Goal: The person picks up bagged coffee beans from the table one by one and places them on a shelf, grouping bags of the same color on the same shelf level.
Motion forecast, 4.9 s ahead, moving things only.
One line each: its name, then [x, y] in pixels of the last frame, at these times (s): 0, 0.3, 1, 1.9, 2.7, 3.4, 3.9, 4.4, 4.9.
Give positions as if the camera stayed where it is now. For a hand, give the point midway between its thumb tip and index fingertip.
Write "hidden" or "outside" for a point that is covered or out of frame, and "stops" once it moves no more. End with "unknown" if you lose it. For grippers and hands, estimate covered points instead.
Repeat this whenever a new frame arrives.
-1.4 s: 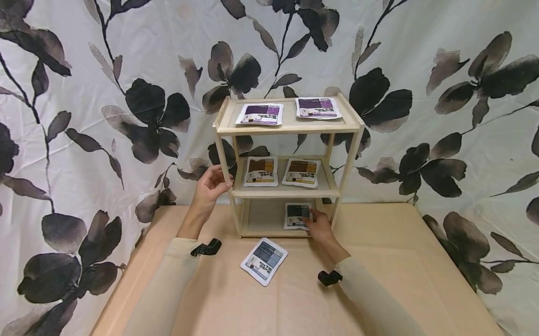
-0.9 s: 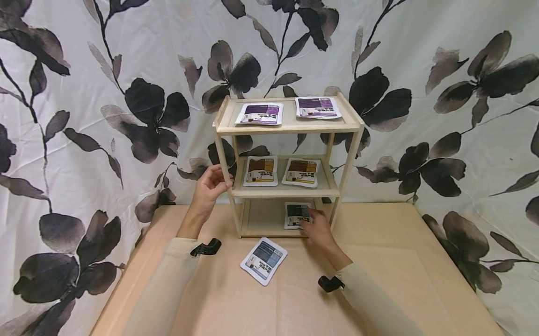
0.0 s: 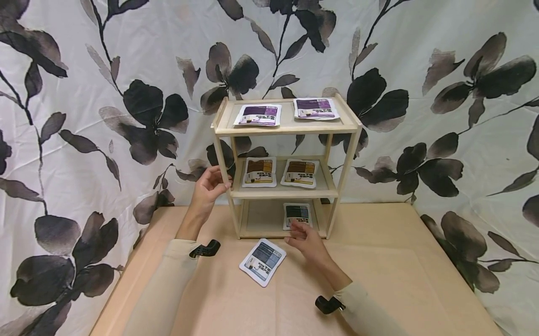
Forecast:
white and blue-gray coffee bag: [263, 262] [263, 262] [263, 262] [272, 268] [276, 271] [279, 272] [277, 265] [274, 256] [270, 243]
right hand: [295, 231] [291, 238] [281, 248] [281, 252] [280, 266] [285, 264] [286, 258] [284, 248] [283, 236]

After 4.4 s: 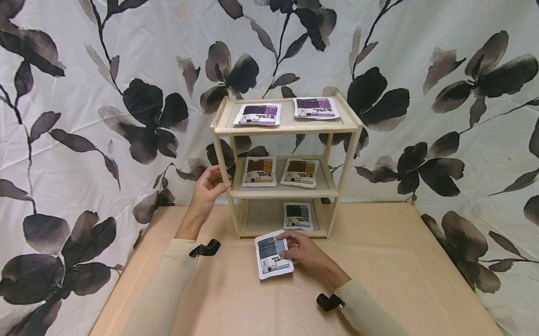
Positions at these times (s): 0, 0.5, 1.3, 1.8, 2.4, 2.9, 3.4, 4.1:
white and blue-gray coffee bag: [274, 256] [270, 243] [268, 226] [264, 221] stops
right hand: [284, 248] [283, 236] [281, 219] [279, 214] [277, 211] [281, 210] [280, 214] [281, 216]

